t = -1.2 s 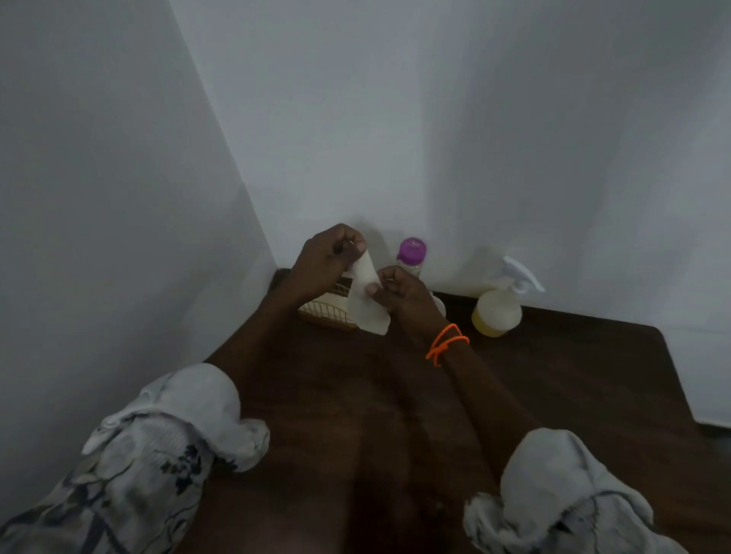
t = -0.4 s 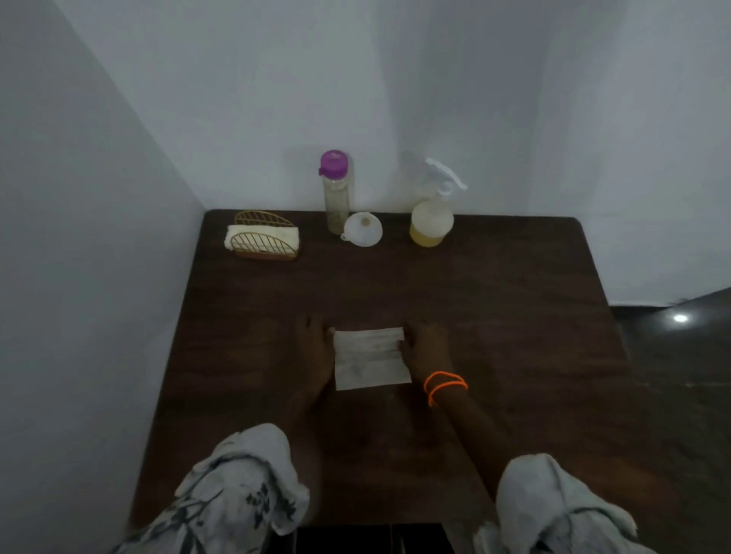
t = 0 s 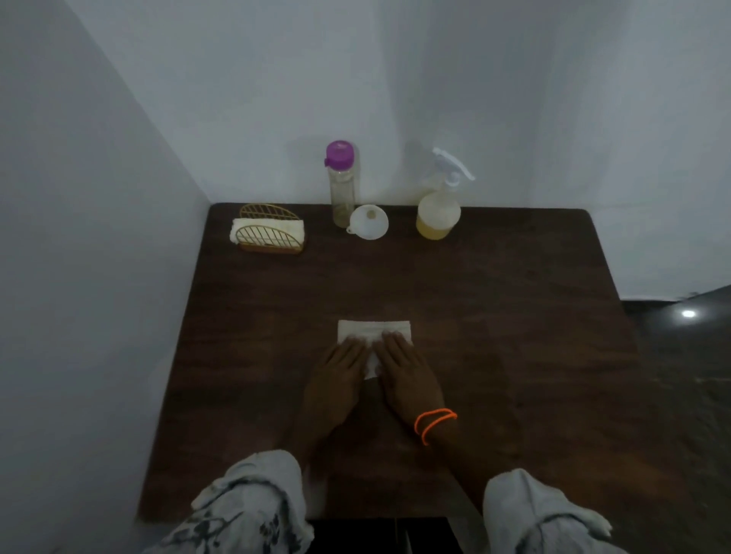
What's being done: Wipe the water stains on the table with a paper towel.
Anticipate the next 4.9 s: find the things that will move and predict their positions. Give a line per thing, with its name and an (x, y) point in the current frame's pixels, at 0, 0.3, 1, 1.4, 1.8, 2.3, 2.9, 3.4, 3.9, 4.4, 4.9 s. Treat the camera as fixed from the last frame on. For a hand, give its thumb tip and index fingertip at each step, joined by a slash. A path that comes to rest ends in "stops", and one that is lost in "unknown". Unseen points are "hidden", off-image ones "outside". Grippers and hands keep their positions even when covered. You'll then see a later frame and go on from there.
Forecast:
white paper towel: (373, 344) (364, 311) (376, 358) (372, 359) (375, 362) (375, 323) (379, 330) (379, 327) (372, 324) (369, 320) (408, 413)
left hand: (358, 378)/(364, 349) (352, 337)/(351, 315) (349, 373)/(349, 358) (344, 359)/(337, 352) (341, 358)/(338, 365) (345, 309)/(345, 313) (347, 341)/(354, 335) (343, 312)/(345, 306) (359, 339)/(358, 331) (365, 337)/(358, 323) (384, 445)/(389, 436)
right hand: (383, 372)/(379, 343) (372, 336)/(369, 311) (397, 376)/(391, 356) (390, 345)/(395, 324) (394, 334)/(399, 334) (398, 305)/(402, 298) (412, 342)/(411, 324) (417, 321)/(419, 309) (388, 347)/(386, 339) (381, 335)/(383, 336) (411, 443)/(404, 425)

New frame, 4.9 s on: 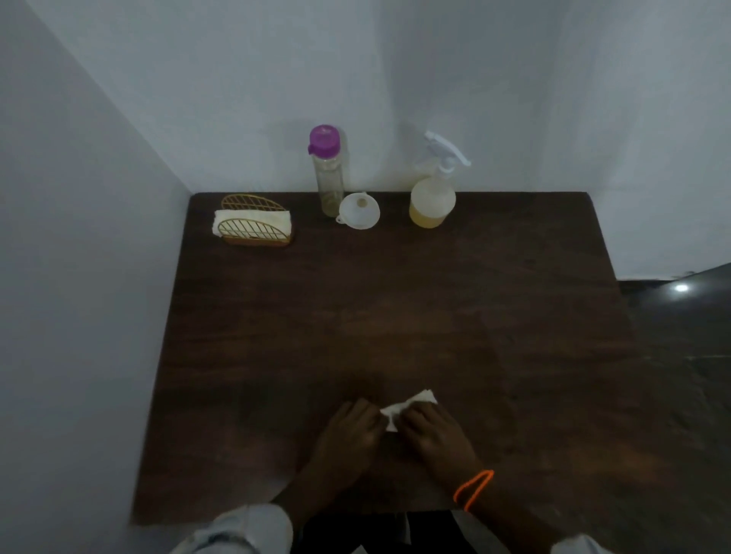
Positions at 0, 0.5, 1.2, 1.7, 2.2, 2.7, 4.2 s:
white paper towel: (402, 408) (416, 294) (468, 303) (459, 404) (342, 303) (434, 413) (531, 337)
left hand: (378, 441)/(382, 431) (398, 298)/(396, 301) (450, 314)/(446, 318) (439, 421)/(448, 405) (321, 322)/(323, 315) (421, 453)/(421, 437) (527, 340)/(530, 325)
right hand: (405, 438)/(397, 420) (430, 313)/(425, 305) (481, 322)/(474, 313) (458, 437)/(452, 412) (357, 322)/(353, 315) (450, 442)/(440, 415) (534, 332)/(526, 323)

